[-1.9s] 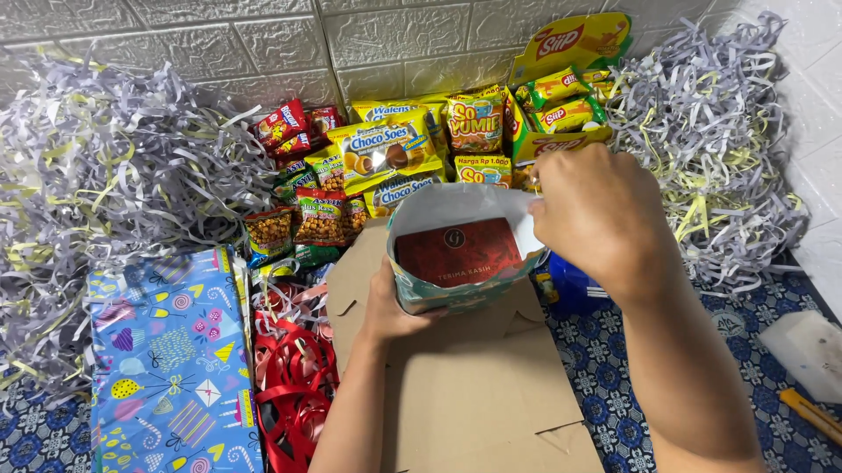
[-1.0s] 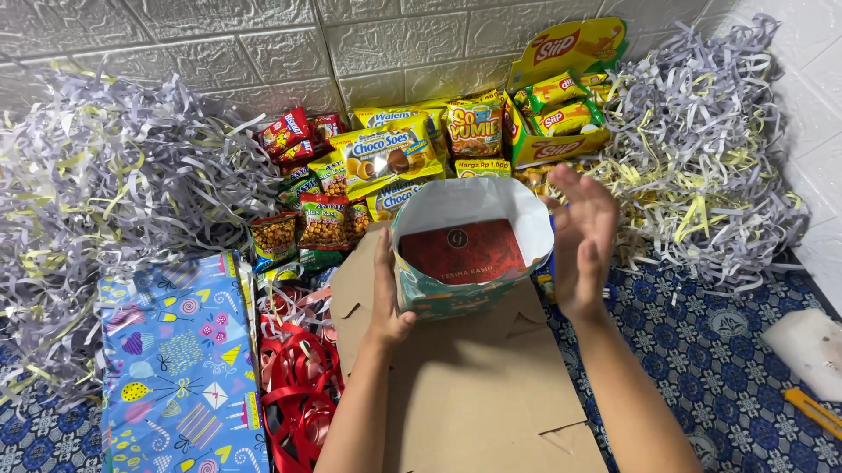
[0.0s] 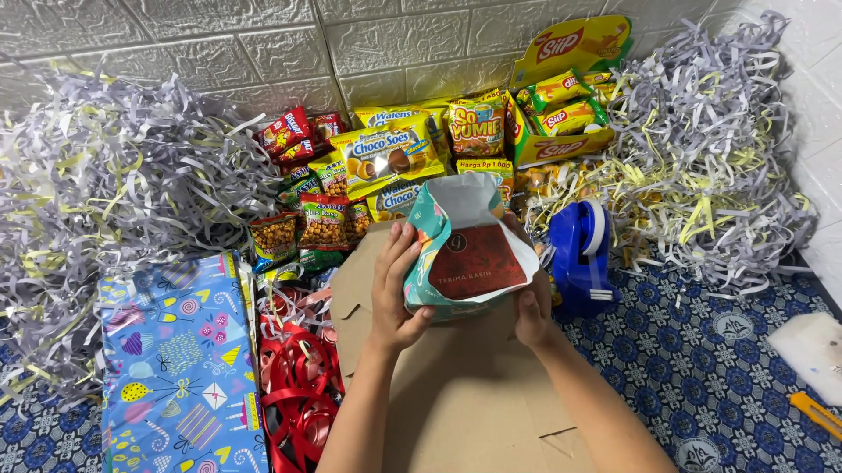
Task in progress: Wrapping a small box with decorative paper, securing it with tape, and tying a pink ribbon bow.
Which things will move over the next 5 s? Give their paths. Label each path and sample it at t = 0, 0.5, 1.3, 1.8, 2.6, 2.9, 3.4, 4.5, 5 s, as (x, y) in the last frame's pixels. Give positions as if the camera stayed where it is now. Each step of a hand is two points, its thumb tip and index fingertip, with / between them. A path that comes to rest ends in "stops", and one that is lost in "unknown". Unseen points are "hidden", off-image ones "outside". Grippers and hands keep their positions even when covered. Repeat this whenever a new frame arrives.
small box in teal wrapping paper: (468, 256) (460, 271) (461, 276) (461, 275) (460, 274) (461, 270) stops
left hand: (435, 317)/(419, 242) (433, 307)/(425, 251) (431, 254)/(400, 253) (421, 246)/(387, 256) (434, 280)/(454, 261) (433, 281)/(446, 247) (432, 260)/(433, 253) (425, 234)/(442, 232) (427, 239)/(444, 231)
right hand: (529, 294)/(502, 229) (534, 283)/(484, 247) (485, 257)/(483, 245) (500, 254)/(492, 237) (481, 240)/(481, 209) (487, 255)/(472, 258) (481, 263)/(466, 268) (481, 232)/(466, 222) (497, 222)/(491, 231)

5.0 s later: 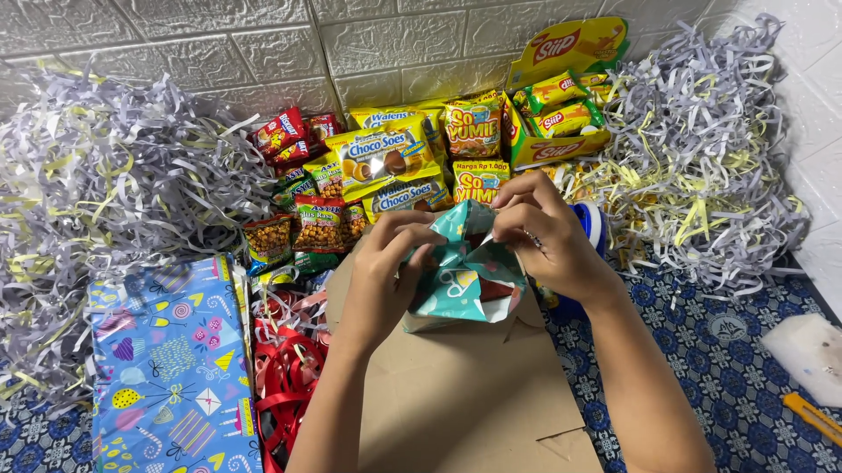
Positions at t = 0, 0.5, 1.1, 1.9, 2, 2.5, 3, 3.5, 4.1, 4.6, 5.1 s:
small box in teal wrapping paper: (460, 273) (460, 272) (461, 277) (462, 280) (463, 282) (459, 282) (457, 282) (458, 280) (459, 282) (461, 288) (462, 292)
left hand: (424, 244)/(441, 236) (434, 241)/(436, 213) (449, 245)/(449, 216) (450, 246)/(452, 223) (452, 249)/(456, 226) (456, 248)/(451, 223) (460, 253)/(450, 229) (458, 249)/(448, 228) (448, 256)/(458, 233) (444, 270)/(462, 248) (445, 284)/(464, 269)
right hand: (495, 226)/(489, 236) (465, 255)/(496, 200) (464, 259)/(469, 222) (452, 242)/(468, 228) (450, 250)/(457, 216) (460, 231)/(454, 217) (456, 210)/(466, 215) (448, 209)/(452, 211) (464, 263)/(456, 230) (459, 260)/(467, 246) (491, 270)/(469, 267)

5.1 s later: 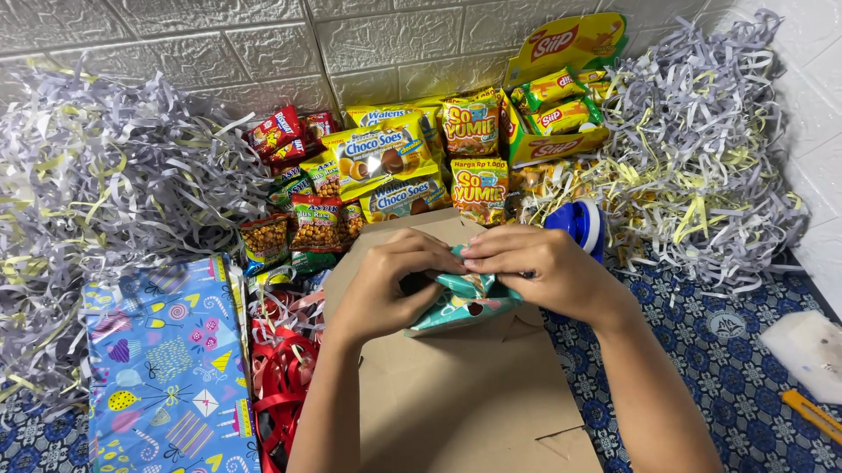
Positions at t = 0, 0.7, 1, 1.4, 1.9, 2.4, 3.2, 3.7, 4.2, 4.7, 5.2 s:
left hand: (443, 285)/(462, 271) (451, 340)/(451, 287) (431, 289)/(422, 254) (431, 286)/(432, 274) (430, 283)/(431, 270) (426, 281)/(446, 274) (420, 286)/(447, 269) (428, 288)/(447, 270) (426, 289)/(447, 280) (454, 298)/(449, 271) (440, 336)/(440, 276)
right hand: (490, 271)/(468, 268) (475, 331)/(472, 287) (476, 290)/(479, 266) (469, 274)/(482, 270) (473, 267)/(492, 264) (475, 261)/(501, 258) (473, 246)/(480, 233) (442, 239)/(445, 246) (445, 239)/(442, 235) (481, 257)/(469, 247) (501, 284)/(483, 285)

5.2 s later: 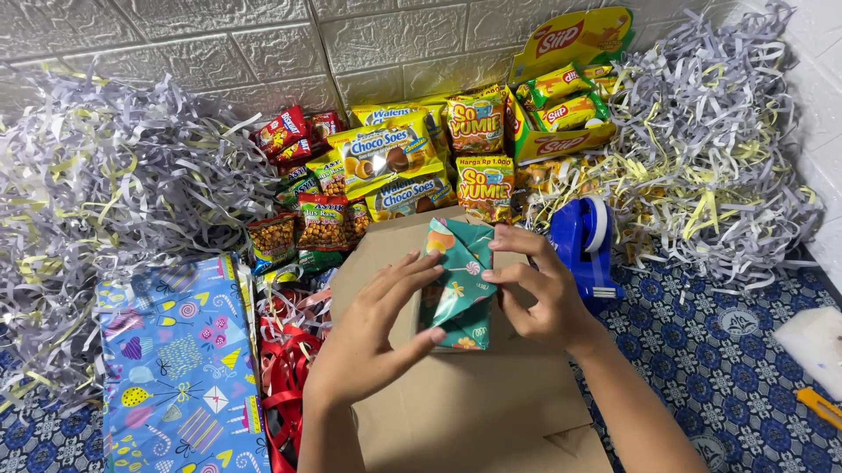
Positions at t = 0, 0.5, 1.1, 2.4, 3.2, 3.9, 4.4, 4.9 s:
small box in teal wrapping paper: (459, 285) (442, 270) (446, 269) (442, 246) stops
piece of clear tape: hidden hidden hidden hidden hidden (599, 277) (613, 290) (601, 303)
left hand: (444, 331)/(444, 271) (413, 282)/(420, 250) (406, 290)/(436, 280) (430, 273)/(452, 274) (451, 263)/(440, 258) (449, 266)/(452, 263) stops
right hand: (505, 280)/(487, 280) (460, 296)/(454, 285) (453, 300)/(452, 295) (478, 275)/(455, 278) (574, 271)/(562, 252) (599, 286)/(600, 284) (618, 303)/(614, 298) (597, 308)/(594, 310)

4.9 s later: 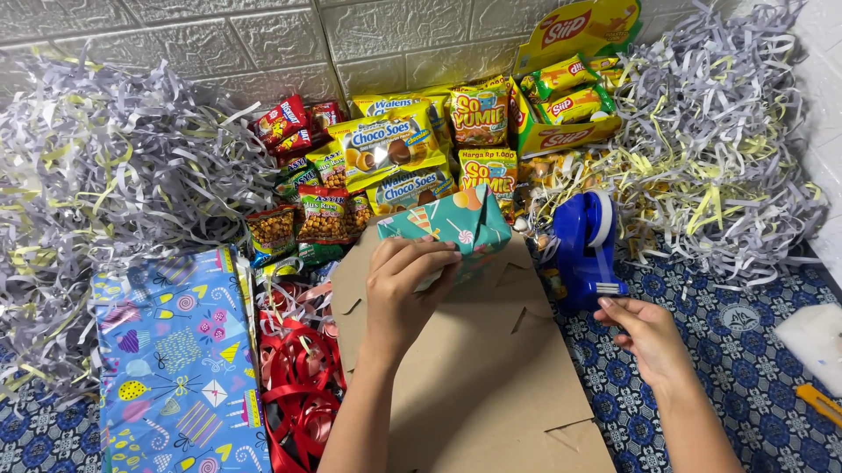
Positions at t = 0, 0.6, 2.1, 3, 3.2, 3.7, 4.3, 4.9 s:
small box in teal wrapping paper: (446, 234) (446, 235) (445, 235) (448, 235) (447, 235) (445, 230) (459, 301) (456, 300)
piece of clear tape: (604, 298) (501, 317) (464, 268) (465, 268) (466, 266) hidden hidden hidden
left hand: (455, 257)/(456, 257) (455, 259)/(457, 258) (452, 264)/(460, 266) (458, 264)/(463, 267) (453, 263)/(465, 265) (458, 265)/(442, 240) (372, 253)/(361, 243) (396, 277)/(373, 243)
right hand: (601, 304)/(597, 306) (498, 321)/(494, 306) (455, 270)/(466, 270) (453, 271)/(459, 273) (458, 265)/(496, 277) (465, 270)/(483, 228) (543, 217)/(530, 197) (513, 252)/(509, 220)

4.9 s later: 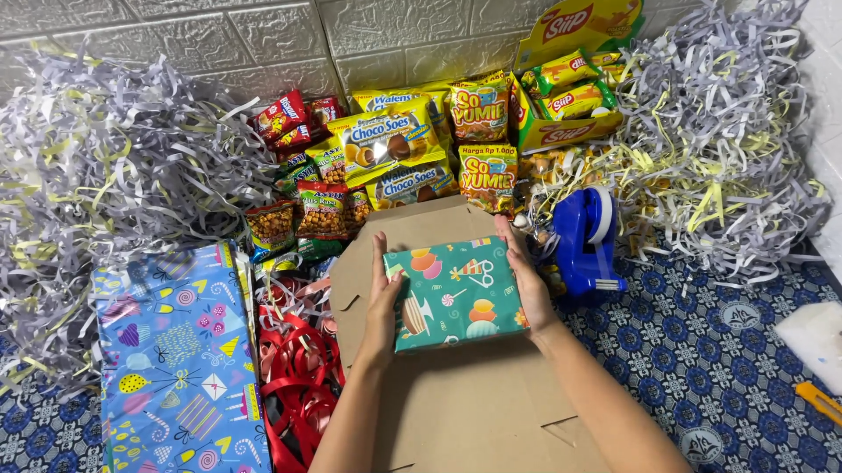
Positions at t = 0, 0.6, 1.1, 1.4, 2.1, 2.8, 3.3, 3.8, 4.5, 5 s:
small box in teal wrapping paper: (455, 294) (450, 280) (450, 273) stops
pink ribbon: (304, 297) (304, 297) (304, 297) (304, 297) (304, 297) (304, 297) (304, 297) (321, 291) (313, 304) (315, 306)
left hand: (395, 272)/(373, 238) (416, 306)/(378, 241) (435, 346)/(389, 246) (445, 322)/(387, 245) (374, 275)/(368, 234) (373, 275)/(367, 238) (373, 274)/(369, 238) (317, 288)/(310, 277) (251, 275)/(274, 270) (223, 277)/(187, 258)
right hand: (512, 248)/(509, 216) (530, 271)/(496, 223) (521, 322)/(502, 229) (468, 330)/(500, 232) (525, 246)/(505, 213) (519, 247)/(498, 213) (515, 250)/(510, 215) (519, 248)/(502, 220) (507, 254)/(499, 222) (509, 252)/(499, 219)

